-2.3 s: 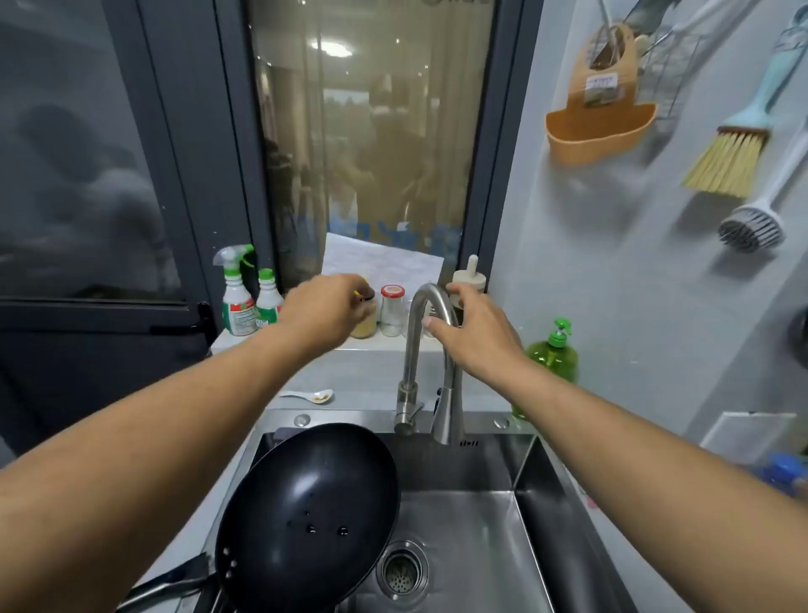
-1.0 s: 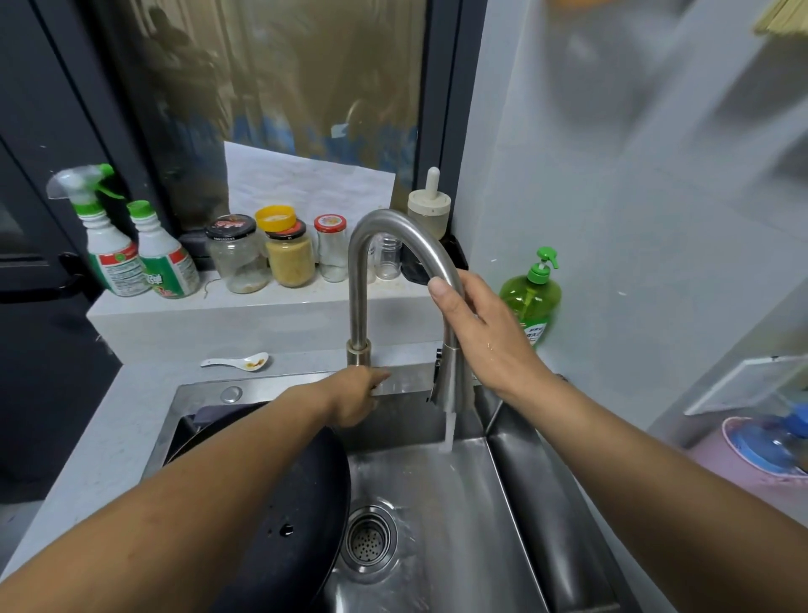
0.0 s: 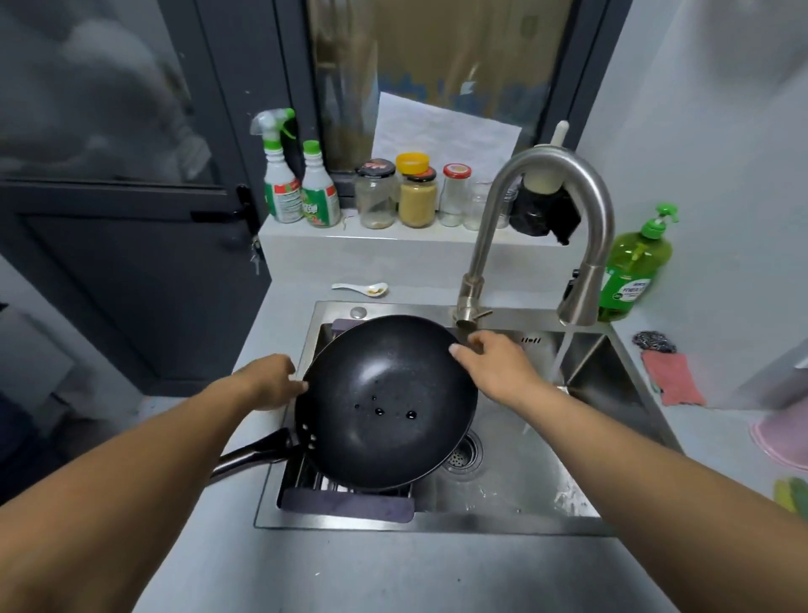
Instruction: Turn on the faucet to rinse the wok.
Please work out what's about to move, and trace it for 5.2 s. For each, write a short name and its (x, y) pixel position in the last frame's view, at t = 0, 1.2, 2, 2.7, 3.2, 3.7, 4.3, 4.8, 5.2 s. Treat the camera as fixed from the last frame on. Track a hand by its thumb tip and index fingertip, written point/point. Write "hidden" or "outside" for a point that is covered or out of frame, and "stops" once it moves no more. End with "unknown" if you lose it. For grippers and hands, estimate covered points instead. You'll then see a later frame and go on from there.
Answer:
black wok: (385, 402) (454, 411) (535, 402) (530, 392) (539, 414) (520, 403) (559, 420) (522, 402) (545, 412)
left hand: (309, 385)/(290, 372) (301, 396)/(294, 397) (454, 449)/(441, 434) (486, 441)/(461, 430) (482, 444)/(443, 430) (453, 428)/(423, 410) (487, 446)/(456, 427) (447, 437)/(422, 421) (479, 446)/(445, 432)
right hand: (452, 343)/(466, 346) (383, 390)/(385, 375) (636, 399)/(663, 386) (591, 465)/(589, 456) (620, 447)/(598, 464) (565, 457)/(557, 461) (624, 464)/(614, 477) (569, 453)/(561, 455) (613, 430)/(608, 448)

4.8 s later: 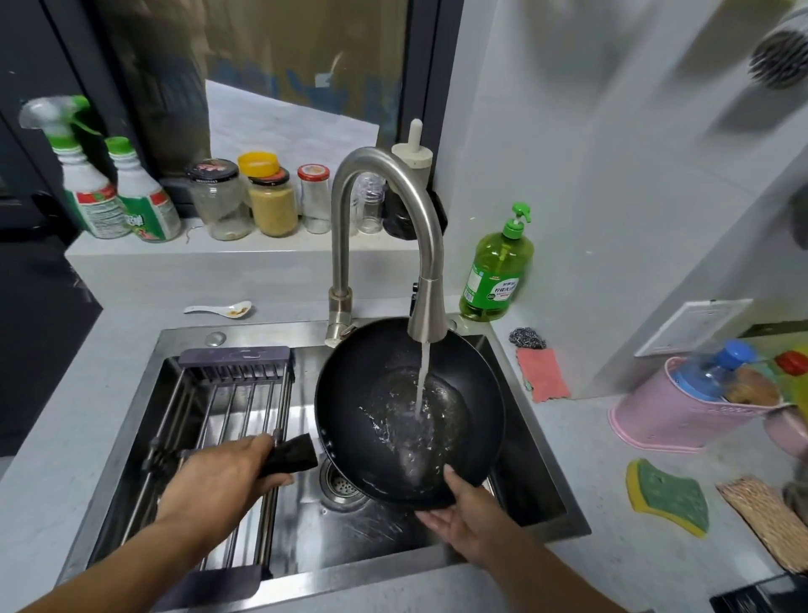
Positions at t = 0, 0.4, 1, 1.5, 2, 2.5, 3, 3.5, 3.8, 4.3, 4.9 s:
black wok: (410, 413) (429, 422) (414, 416) (425, 435) (439, 445) (452, 453) (460, 419) (453, 400) (417, 422) (451, 358) (500, 306)
curved steel faucet spout: (386, 164) (386, 164) (386, 164) (386, 164) (386, 164) (386, 164) (386, 164) (381, 166) (323, 185) (288, 167) (288, 167)
green dish soap pump bottle: (497, 272) (497, 272) (497, 272) (497, 272) (497, 272) (497, 272) (497, 272) (497, 272) (497, 272) (497, 272) (513, 237)
left hand: (295, 485)/(261, 472) (328, 492)/(294, 479) (286, 461)/(261, 445) (292, 466)/(271, 444) (308, 454)/(280, 445) (324, 470)/(294, 442) (351, 493)/(336, 499) (345, 453)/(323, 457) (335, 465)/(312, 475) (366, 434)/(348, 443) (414, 373)/(396, 383)
right hand: (439, 472)/(435, 474) (478, 443)/(479, 459) (486, 436)/(486, 438) (505, 439)/(494, 452) (512, 359)/(535, 445) (530, 415)/(543, 456) (550, 439)/(533, 432) (422, 243)/(444, 289) (296, 266)/(309, 286) (455, 286)/(446, 280) (536, 238)/(533, 227)

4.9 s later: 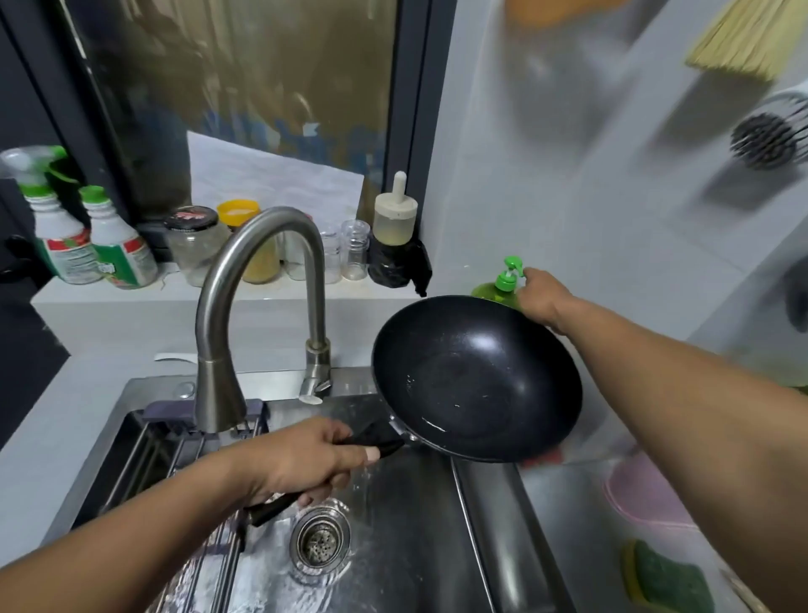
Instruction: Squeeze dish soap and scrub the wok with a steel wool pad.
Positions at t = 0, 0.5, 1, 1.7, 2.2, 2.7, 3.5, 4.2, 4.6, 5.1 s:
black wok: (476, 379) (493, 369) (499, 344) (500, 346) (499, 351) (484, 402) (399, 505) (401, 501) (396, 494) (398, 481)
steel wool pad: hidden hidden hidden hidden hidden hidden (505, 395) (484, 364) (418, 448) (363, 510)
green dish soap pump bottle: (499, 291) (507, 286) (509, 269) (504, 279) (503, 279) (491, 317) stops
left hand: (380, 454)/(361, 464) (390, 431)/(360, 436) (400, 404)/(369, 415) (401, 406)/(375, 415) (401, 410)/(368, 414) (379, 466)/(348, 474) (275, 556)/(265, 556) (280, 556)/(258, 557) (288, 565)/(273, 561) (336, 591)/(318, 606)
right hand: (520, 295)/(518, 283) (526, 273)/(521, 277) (507, 268)/(506, 262) (530, 285)/(505, 271) (528, 295)/(505, 279) (540, 289)/(536, 272) (516, 409)/(508, 396) (484, 372)/(501, 363) (425, 464)/(434, 454) (364, 525)/(382, 522)

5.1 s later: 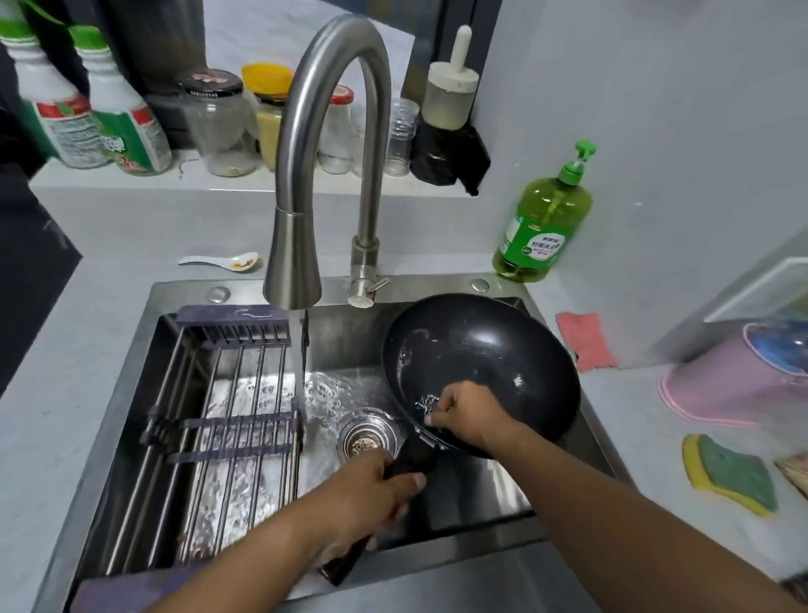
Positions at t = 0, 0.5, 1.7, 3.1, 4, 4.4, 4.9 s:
black wok: (480, 373) (462, 395) (449, 422) (451, 431) stops
steel wool pad: (429, 407) (462, 430) (462, 409) (488, 427) (431, 405) (468, 447) (437, 511)
left hand: (422, 476)/(406, 490) (409, 489)/(393, 508) (405, 445)/(393, 482) (392, 456)/(399, 474) (396, 457)/(401, 475) (381, 440)/(386, 457) (393, 411)/(388, 444)
right hand: (426, 423)/(445, 420) (453, 446)/(472, 431) (463, 425)/(470, 415) (488, 424)/(489, 410) (434, 410)/(432, 404) (471, 447)/(476, 450) (425, 502)/(426, 502)

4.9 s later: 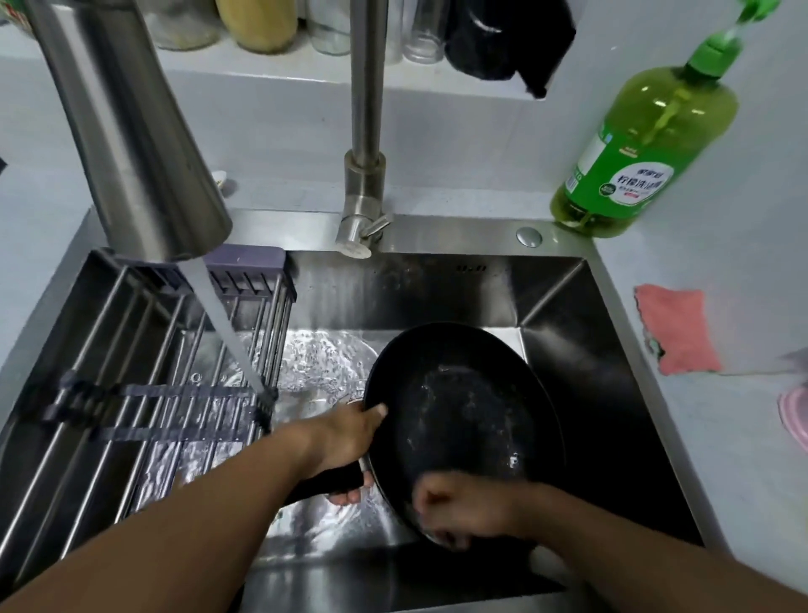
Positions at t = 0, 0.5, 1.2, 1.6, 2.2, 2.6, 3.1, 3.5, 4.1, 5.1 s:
steel wool pad: (436, 533) (383, 376) (409, 377) (483, 524) (455, 476) (440, 420) (423, 356) (467, 528) (375, 388) (447, 407)
left hand: (389, 400)/(381, 440) (404, 440)/(392, 458) (399, 416)/(385, 439) (375, 414)/(359, 455) (378, 434)/(373, 448) (384, 423)/(364, 471) (400, 418)/(376, 458) (376, 405)/(357, 458) (382, 419)/(364, 467) (381, 433)/(371, 463)
right hand: (422, 518)/(422, 519) (379, 368)/(388, 361) (411, 381)/(408, 373) (488, 532)/(489, 522) (463, 475)/(471, 476) (380, 486)/(380, 480) (426, 345)/(428, 343) (469, 524)/(471, 525) (383, 382)/(379, 383) (452, 425)/(451, 406)

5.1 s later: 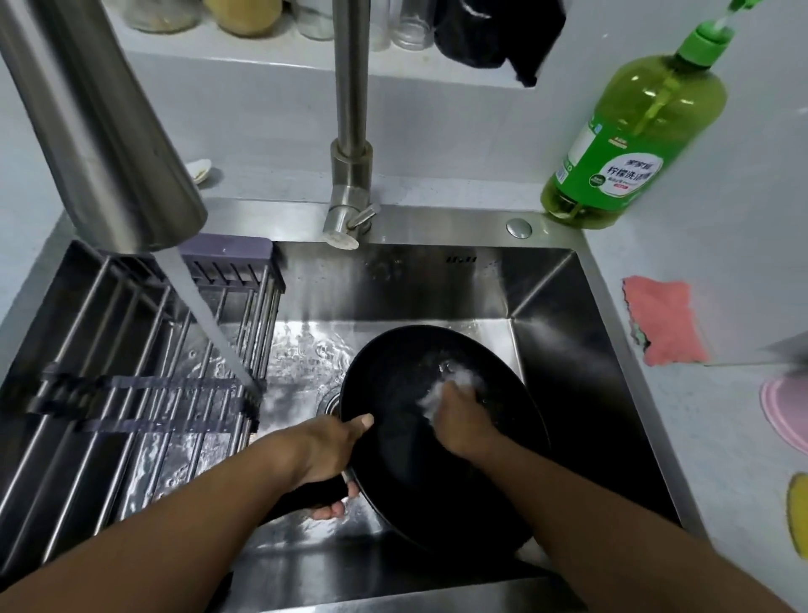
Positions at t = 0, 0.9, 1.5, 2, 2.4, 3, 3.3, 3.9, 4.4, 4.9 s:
black wok: (446, 440) (443, 444) (439, 442) (458, 422) (469, 407) (490, 394) (438, 403) (382, 436) (347, 431) (297, 416)
steel wool pad: (437, 398) (379, 499) (422, 515) (416, 335) (369, 472) (502, 418) (518, 428) (518, 404) (459, 342) (467, 327)
left hand: (369, 424)/(360, 454) (388, 503)/(352, 497) (378, 452)/(348, 473) (362, 428)/(357, 437) (368, 406)/(368, 378) (357, 429)/(361, 325) (319, 424)/(325, 327) (274, 445)/(279, 416) (188, 427)/(190, 451) (118, 400)/(123, 428)
right hand: (441, 416)/(441, 397) (357, 478)/(357, 481) (435, 526)/(444, 528) (427, 348)/(420, 335) (361, 454)/(357, 447) (508, 429)/(506, 432) (507, 432)/(516, 423) (518, 410)/(519, 403) (484, 333)/(482, 331) (492, 327)/(491, 332)

